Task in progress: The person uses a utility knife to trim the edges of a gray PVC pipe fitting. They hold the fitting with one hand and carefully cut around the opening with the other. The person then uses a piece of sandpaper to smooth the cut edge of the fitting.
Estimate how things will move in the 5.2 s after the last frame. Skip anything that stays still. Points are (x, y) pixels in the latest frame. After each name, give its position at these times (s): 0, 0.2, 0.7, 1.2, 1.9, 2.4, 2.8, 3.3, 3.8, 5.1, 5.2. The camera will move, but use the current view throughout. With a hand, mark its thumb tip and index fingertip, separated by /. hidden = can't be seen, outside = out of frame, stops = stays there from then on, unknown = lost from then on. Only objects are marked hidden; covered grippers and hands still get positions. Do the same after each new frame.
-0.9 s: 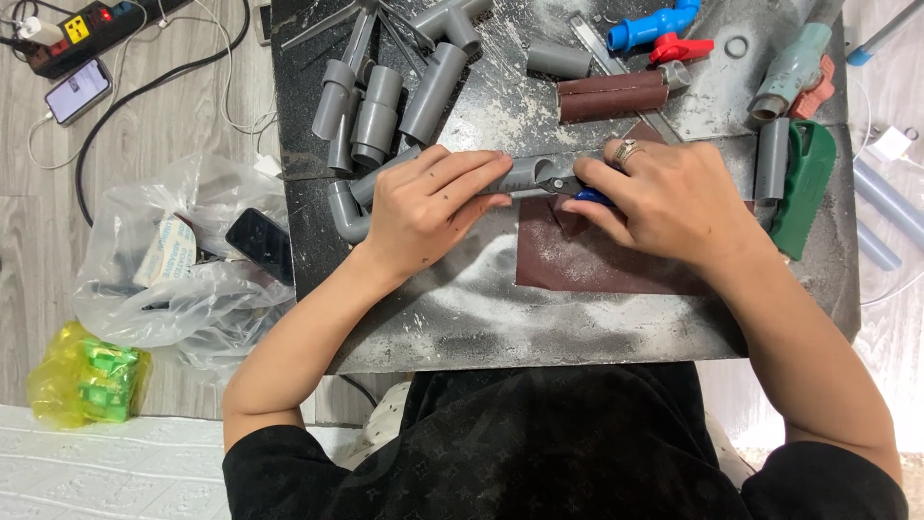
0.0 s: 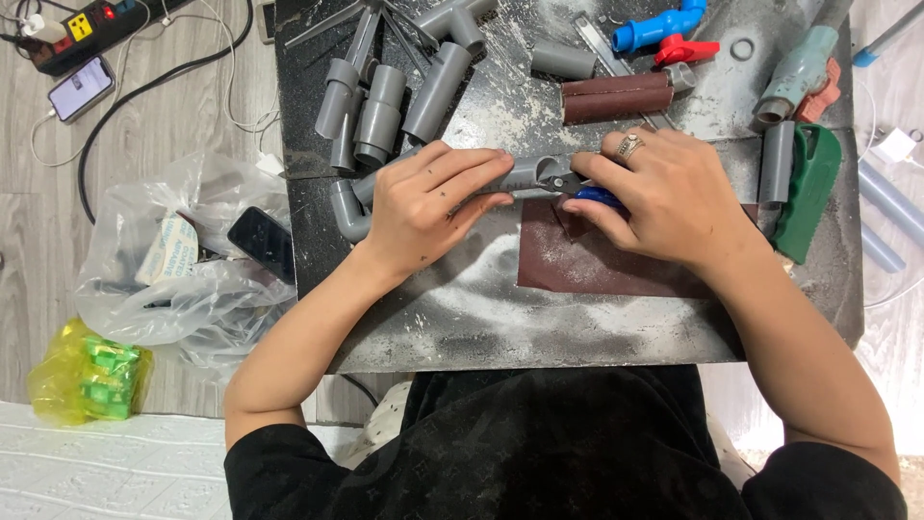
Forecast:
blue-handled flush cutters: (595, 192) (593, 192) (594, 191) (593, 190) (593, 189) (591, 189) (589, 186) (584, 179) (613, 172) (599, 197) (599, 196)
left hand: (510, 185)/(513, 158) (511, 184)/(515, 157) (508, 185)/(511, 158) (508, 184)/(511, 157) (507, 181)/(510, 156) (505, 181)/(508, 154) (507, 185)/(507, 160) (509, 189)/(506, 153) (507, 199)/(501, 153) stops
right hand: (568, 198)/(579, 162) (569, 200)/(576, 163) (567, 196)/(578, 158) (568, 196)/(576, 157) (565, 198)/(577, 158) (563, 197)/(575, 156) (567, 190)/(581, 152) (565, 189)/(579, 139) (580, 160)/(603, 117) (567, 203)/(571, 168) (568, 201)/(575, 170)

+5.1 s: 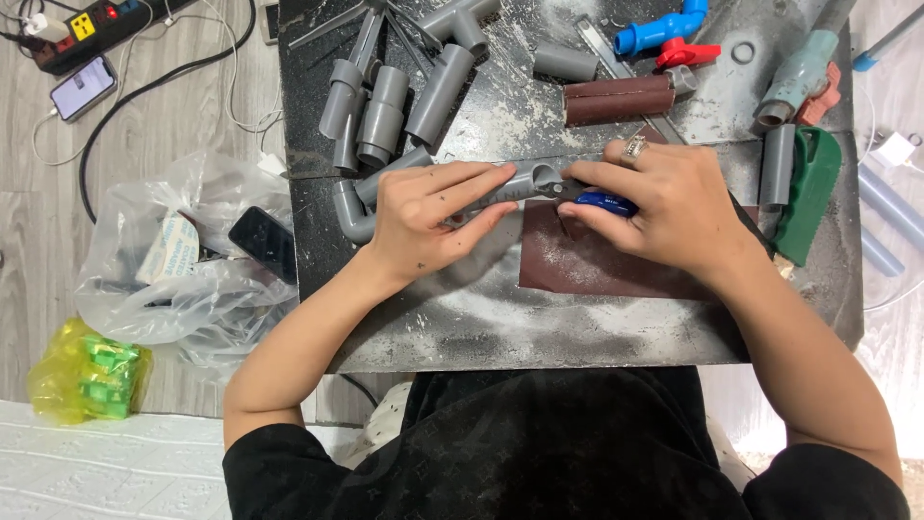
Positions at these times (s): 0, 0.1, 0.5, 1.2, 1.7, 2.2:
blue-handled flush cutters: (601, 198) (600, 196) (589, 193) (564, 214) (559, 222) (566, 212)
left hand: (505, 204)/(510, 170) (506, 203)/(511, 171) (497, 180)/(507, 156) (506, 186)/(503, 150) (507, 196)/(506, 154) (516, 198)/(521, 161)
right hand: (568, 204)/(572, 169) (569, 201)/(576, 170) (564, 200)/(558, 183) (566, 180)/(540, 225) (570, 184)/(532, 231) (588, 179)/(537, 224)

